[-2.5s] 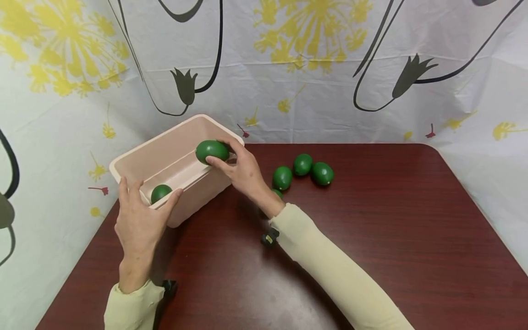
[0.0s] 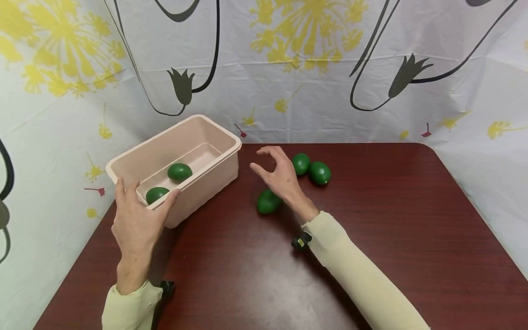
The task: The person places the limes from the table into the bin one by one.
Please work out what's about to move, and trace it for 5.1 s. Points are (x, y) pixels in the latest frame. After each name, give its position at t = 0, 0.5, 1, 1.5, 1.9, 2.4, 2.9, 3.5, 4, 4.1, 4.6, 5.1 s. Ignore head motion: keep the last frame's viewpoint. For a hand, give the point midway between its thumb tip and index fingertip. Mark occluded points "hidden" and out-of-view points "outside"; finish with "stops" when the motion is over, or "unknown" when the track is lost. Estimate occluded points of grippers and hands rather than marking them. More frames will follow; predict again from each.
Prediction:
green lime: (280, 176) (280, 176) (280, 176) (280, 176) (280, 176) (280, 175) (279, 175) (277, 170) (274, 166) (274, 165) (271, 162) (267, 160)
right hand: (259, 159) (267, 161) (271, 165) (275, 168) (277, 171) (278, 173) (278, 174) (277, 167) (275, 163) (274, 162) (272, 159) (270, 156)

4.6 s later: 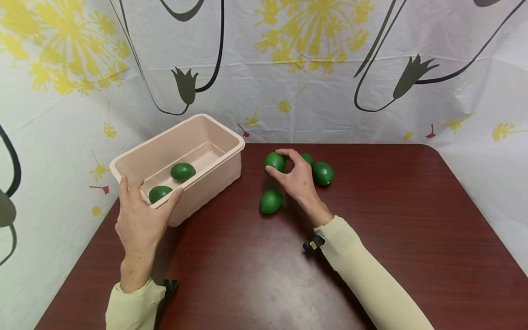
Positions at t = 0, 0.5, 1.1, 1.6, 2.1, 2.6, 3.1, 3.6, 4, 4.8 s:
green lime: (275, 163) (271, 161) (265, 158) (255, 157) (249, 156) (242, 155) (235, 155) (232, 153) (229, 154) (223, 151)
right hand: (276, 160) (273, 156) (266, 154) (256, 153) (251, 152) (243, 152) (237, 150) (233, 148) (229, 150) (225, 145)

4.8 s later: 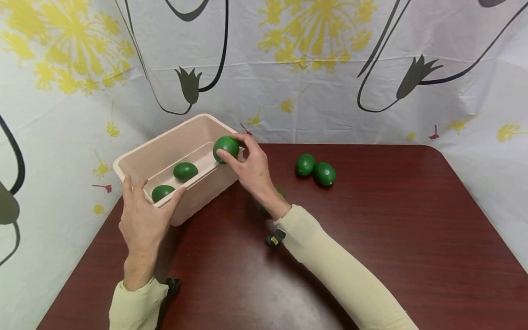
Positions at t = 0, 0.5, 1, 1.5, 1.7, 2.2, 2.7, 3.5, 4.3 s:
green lime: (226, 150) (220, 149) (209, 160) stops
right hand: (228, 144) (226, 143) (229, 149) (240, 157) (247, 158) (260, 162) (266, 169) (272, 180) (274, 190)

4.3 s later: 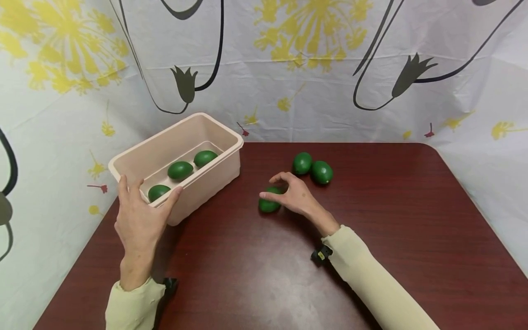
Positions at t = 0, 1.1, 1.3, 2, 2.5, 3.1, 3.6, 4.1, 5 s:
green lime: (270, 200) (271, 198) (271, 195) (268, 180) (267, 173) (262, 167) (257, 164) (254, 161) (248, 160)
right hand: (270, 189) (269, 196) (269, 193) (269, 176) (268, 171) (264, 165) (260, 163) (257, 160) (252, 158)

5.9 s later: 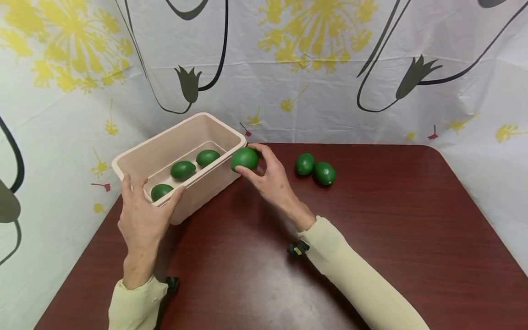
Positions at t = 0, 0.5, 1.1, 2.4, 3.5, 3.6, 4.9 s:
green lime: (244, 160) (237, 158) (233, 158) (226, 156) (219, 150) (219, 150) hidden
right hand: (246, 157) (240, 155) (236, 155) (228, 153) (222, 147) (222, 147) (236, 154)

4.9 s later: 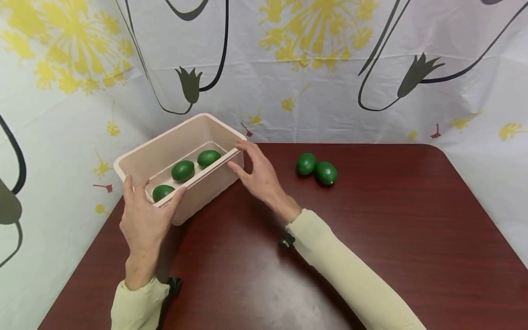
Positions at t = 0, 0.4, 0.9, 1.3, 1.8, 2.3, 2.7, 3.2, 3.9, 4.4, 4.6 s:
right hand: (236, 154) (253, 156) (272, 158) (286, 161) (304, 163) (316, 164) (323, 166) (325, 169) (329, 171) stops

